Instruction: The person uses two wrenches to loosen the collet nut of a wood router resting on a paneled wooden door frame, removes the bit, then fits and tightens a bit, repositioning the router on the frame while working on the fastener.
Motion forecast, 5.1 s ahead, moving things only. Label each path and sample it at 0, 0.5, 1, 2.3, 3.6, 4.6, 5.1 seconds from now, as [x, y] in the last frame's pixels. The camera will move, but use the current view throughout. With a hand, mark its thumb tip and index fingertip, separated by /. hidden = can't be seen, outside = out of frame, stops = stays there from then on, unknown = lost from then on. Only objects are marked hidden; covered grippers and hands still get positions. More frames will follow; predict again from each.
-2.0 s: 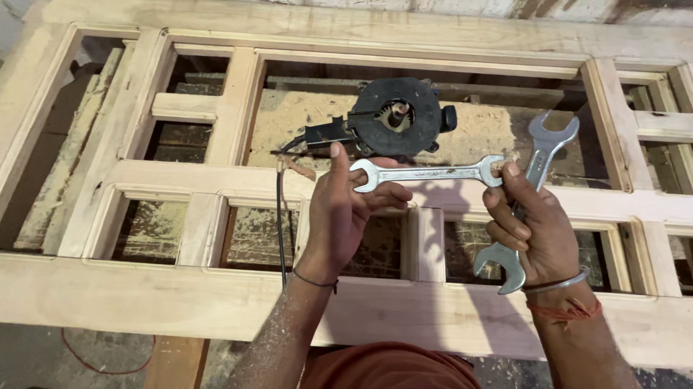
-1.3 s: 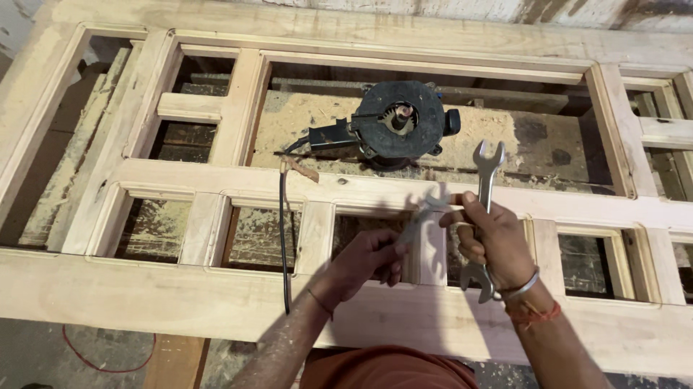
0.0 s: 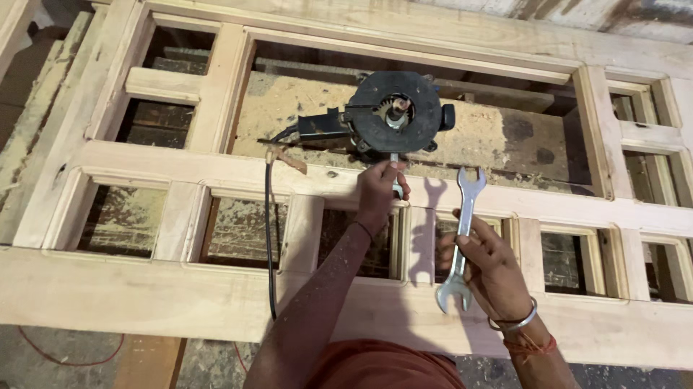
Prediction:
smaller silver open-ended wrench: [394, 168] [388, 166] [385, 166] [386, 165] [398, 164] [370, 177] [375, 180]
larger silver open-ended wrench: [462, 238] [439, 249] [453, 184] [427, 159] [362, 155] [439, 150] [432, 153]
left hand: [397, 163]/[407, 166] [389, 162]/[399, 168] [385, 162]/[395, 167] [385, 165]/[393, 172] [402, 164]/[410, 181] [378, 156]/[373, 171] [375, 160]/[383, 178]
right hand: [465, 245]/[455, 223] [438, 245]/[423, 232] [455, 199]/[460, 183] [425, 161]/[425, 152] [353, 165]/[337, 168] [452, 158]/[450, 175] [443, 157]/[438, 173]

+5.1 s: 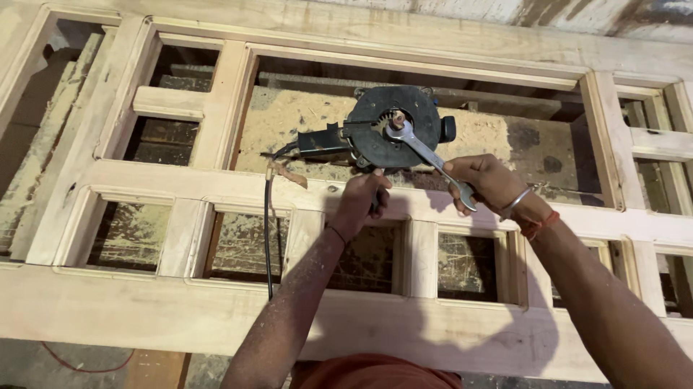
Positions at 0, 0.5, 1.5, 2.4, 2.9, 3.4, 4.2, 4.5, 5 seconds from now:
smaller silver open-ended wrench: [379, 190] [380, 188] [415, 189] [400, 122] [396, 124] [397, 172] [392, 178] [392, 189] [392, 210]
larger silver open-ended wrench: [435, 163] [422, 181] [371, 169] [456, 222] [448, 217] [451, 181] [441, 161] [436, 160] [427, 173]
black corded wood router: [394, 126] [396, 133] [404, 135] [388, 90] [387, 89] [398, 124] [395, 127] [396, 129] [399, 131]
left hand: [378, 170]/[387, 188] [389, 200]/[391, 211] [431, 185]/[425, 207] [419, 118]/[417, 130] [415, 130]/[413, 137] [414, 175]/[407, 188] [411, 179]/[401, 196] [410, 177]/[402, 196] [416, 184]/[413, 204]
right hand: [447, 168]/[441, 184] [432, 188]/[423, 211] [369, 169]/[340, 183] [460, 223]/[443, 237] [447, 223]/[430, 245] [454, 190]/[456, 209] [449, 172]/[454, 188] [444, 169]/[447, 188] [437, 182]/[427, 210]

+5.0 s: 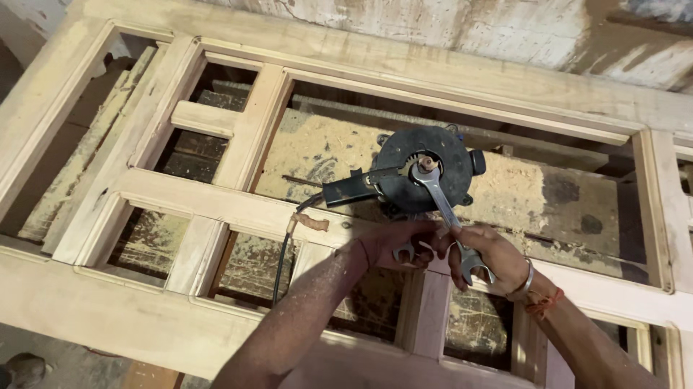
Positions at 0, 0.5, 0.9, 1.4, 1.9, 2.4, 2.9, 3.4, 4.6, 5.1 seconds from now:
smaller silver open-ended wrench: [408, 246] hidden hidden hidden [434, 200] [428, 196] [417, 196] [401, 187] [407, 211] [409, 202]
larger silver open-ended wrench: [448, 216] [432, 236] [409, 232] [408, 204] [465, 224] [474, 186] [478, 194] [469, 196] [474, 180] [466, 219]
black corded wood router: [423, 170] [426, 182] [434, 183] [434, 164] [430, 150] [420, 149] [415, 150] [417, 144] [421, 161] [425, 161]
left hand: [436, 223]/[430, 244] [429, 246]/[431, 257] [373, 260]/[377, 256] [355, 248]/[350, 237] [447, 189]/[456, 209] [439, 188]/[443, 204] [432, 190]/[433, 202] [415, 190]/[408, 193] [409, 193]/[418, 204] [416, 202]/[421, 210]
right hand: [458, 228]/[444, 255] [435, 249]/[423, 261] [403, 245]/[382, 255] [401, 206]/[382, 220] [468, 232]/[455, 243] [483, 199]/[480, 201] [485, 206]/[479, 213] [474, 207]/[470, 219] [455, 184]/[457, 197] [465, 235]/[472, 232]

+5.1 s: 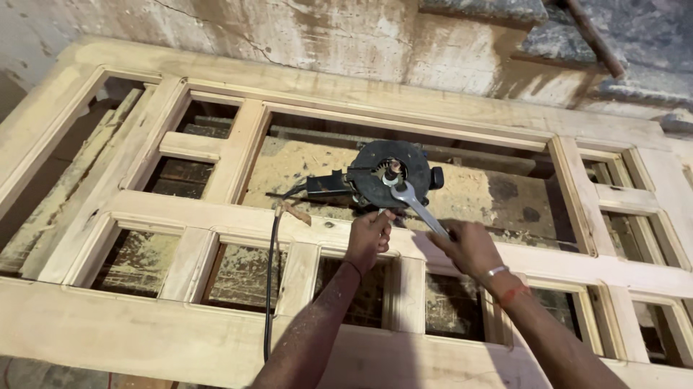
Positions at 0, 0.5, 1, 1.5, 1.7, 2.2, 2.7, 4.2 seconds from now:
smaller silver open-ended wrench: [381, 214] [378, 230] hidden hidden hidden hidden hidden hidden
larger silver open-ended wrench: [432, 223] [439, 196] [437, 221] [430, 250] [433, 254] [434, 262] [440, 257] [447, 329]
black corded wood router: [390, 175] [390, 175] [395, 188] [395, 206] [395, 204] [393, 203] [396, 201] [407, 245]
left hand: [387, 213]/[393, 220] [384, 212]/[393, 223] [384, 228]/[391, 242] [386, 257]/[365, 270] [384, 258]/[362, 269] [386, 261]/[367, 267] [394, 260]/[371, 275] [402, 304]/[403, 302]
right hand: [433, 236]/[439, 234] [438, 203]/[449, 205] [441, 232]/[442, 244] [440, 253]/[443, 277] [443, 257]/[444, 280] [448, 264]/[446, 288] [452, 257]/[447, 279] [453, 333]/[454, 347]

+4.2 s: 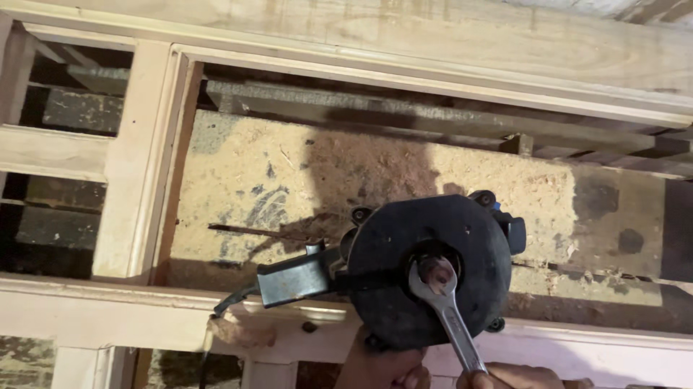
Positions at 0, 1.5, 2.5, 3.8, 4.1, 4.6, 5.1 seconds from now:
larger silver open-ended wrench: [468, 354] hidden hidden [419, 335] [427, 359] [434, 375] [448, 291]
black corded wood router: [429, 272] [442, 283] [431, 268] [401, 256] [407, 267] [411, 273] [425, 248]
left hand: [417, 354]/[418, 349] [441, 329]/[419, 354] [431, 321]/[412, 340] [404, 323]/[399, 336] [415, 339]/[404, 356] [420, 338]/[403, 360] [417, 263]/[396, 282]

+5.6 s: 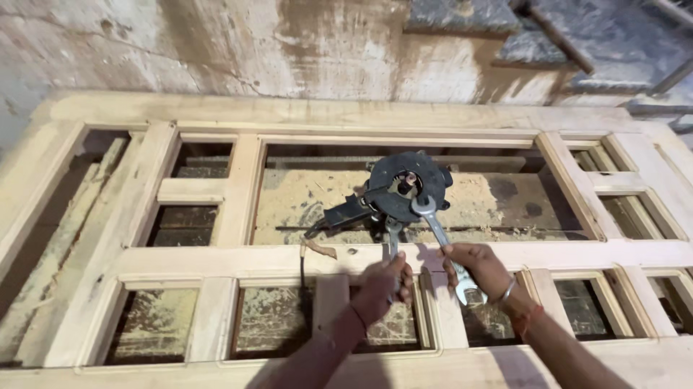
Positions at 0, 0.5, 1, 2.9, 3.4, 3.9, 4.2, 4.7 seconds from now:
smaller silver open-ended wrench: [393, 246] [363, 220] [306, 194] hidden hidden hidden hidden hidden
larger silver open-ended wrench: [446, 246] [398, 238] [319, 200] hidden hidden hidden hidden hidden
left hand: [402, 253]/[408, 273] [375, 246]/[390, 243] [315, 239]/[328, 219] [244, 173]/[245, 163] [242, 169]/[245, 170] [230, 164]/[231, 166] [203, 163]/[204, 168] [187, 188]/[180, 180]
right hand: [447, 250]/[438, 259] [390, 258]/[384, 243] [318, 236]/[315, 211] unknown

